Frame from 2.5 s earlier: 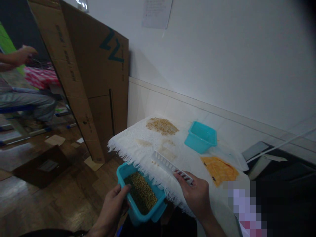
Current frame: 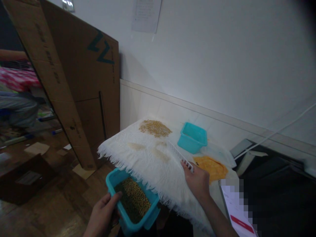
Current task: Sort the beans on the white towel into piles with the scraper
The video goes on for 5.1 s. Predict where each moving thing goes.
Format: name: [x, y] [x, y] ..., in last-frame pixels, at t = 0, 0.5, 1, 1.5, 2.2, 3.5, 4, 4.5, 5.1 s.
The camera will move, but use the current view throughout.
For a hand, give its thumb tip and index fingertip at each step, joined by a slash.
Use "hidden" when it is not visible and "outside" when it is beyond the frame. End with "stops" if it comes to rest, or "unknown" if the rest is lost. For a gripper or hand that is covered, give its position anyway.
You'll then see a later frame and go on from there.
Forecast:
white slotted plastic scraper: [179, 156] [162, 153] [165, 141] [159, 148] [162, 155] [152, 151] [144, 137] [151, 136] [145, 143]
small pile of white grains: [159, 153] [157, 153] [155, 154] [155, 153] [151, 153] hidden hidden [143, 145] [140, 147]
left hand: [124, 191]/[119, 203] [125, 191]/[119, 205] [125, 192]/[119, 206] [126, 195]/[120, 206] [125, 192]/[122, 206] [126, 194]/[122, 208] [125, 196]/[121, 209] stops
right hand: [183, 162]/[182, 163] [168, 159]/[165, 158] [170, 145]/[169, 148] [164, 152]/[161, 151] [170, 164]/[166, 162] [158, 150]/[159, 150] [148, 134]/[148, 132] [155, 139]/[156, 139] [151, 146]/[148, 144]

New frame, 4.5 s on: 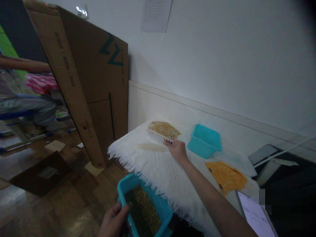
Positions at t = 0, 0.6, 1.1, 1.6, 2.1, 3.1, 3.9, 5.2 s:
white slotted plastic scraper: [160, 138] [154, 146] [153, 147] [144, 144] [151, 145] [150, 146] [146, 143] [160, 139]
teal tub of green and yellow beans: [144, 207] [144, 208] [143, 207] hidden hidden [134, 203] [135, 202] [137, 204]
right hand: [165, 142]/[165, 142] [160, 149]/[158, 147] [160, 148]/[158, 147] [148, 146]/[150, 147] [154, 146]/[156, 148] [153, 147]/[154, 148] [147, 144]/[149, 144] [162, 141]/[163, 140]

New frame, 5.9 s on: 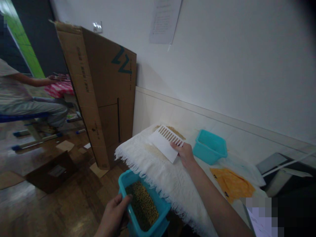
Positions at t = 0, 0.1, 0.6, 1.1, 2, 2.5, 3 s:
white slotted plastic scraper: [166, 142] [176, 146] [157, 144] [155, 140] [162, 155] [152, 144] hidden
right hand: [171, 142]/[172, 144] [177, 147]/[178, 150] [162, 155]/[160, 157] [159, 148]/[157, 149] [167, 153]/[168, 153] [157, 143]/[157, 141] unknown

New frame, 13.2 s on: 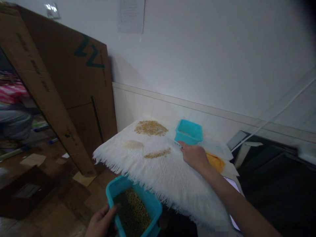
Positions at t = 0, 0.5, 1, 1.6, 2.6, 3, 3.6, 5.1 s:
white slotted plastic scraper: [174, 144] [165, 152] [171, 159] [164, 157] [160, 161] [160, 162] [161, 165] [162, 176]
small pile of yellow beans: [157, 153] [155, 155] [156, 157] [154, 159] [155, 159] [155, 159] [156, 160] [154, 159]
left hand: [124, 204]/[117, 216] [124, 202]/[118, 214] [123, 203]/[118, 213] [122, 202]/[117, 215] [123, 201]/[118, 213] [122, 201]/[119, 213] [123, 201]/[120, 212] [122, 197]/[120, 207]
right hand: [182, 149]/[179, 142] [176, 160]/[166, 152] [176, 161]/[172, 157] [171, 159]/[167, 157] [166, 164]/[161, 162] [167, 165]/[162, 163] [168, 169]/[164, 167] [169, 179]/[164, 177]

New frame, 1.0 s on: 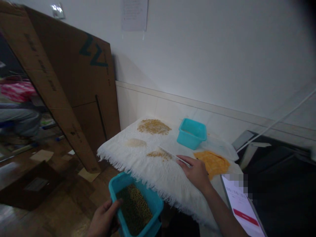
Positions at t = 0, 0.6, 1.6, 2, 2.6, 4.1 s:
white slotted plastic scraper: [174, 157] [167, 156] [163, 160] [163, 161] [164, 163] [165, 175]
left hand: [126, 200]/[121, 209] [125, 199]/[121, 211] [126, 197]/[122, 208] [125, 197]/[122, 208] [126, 198]/[123, 208] [125, 194]/[123, 203]
right hand: [179, 159]/[175, 156] [174, 158]/[170, 156] [169, 163]/[164, 160] [170, 164]/[164, 162] [170, 167]/[166, 165] [172, 178]/[167, 176]

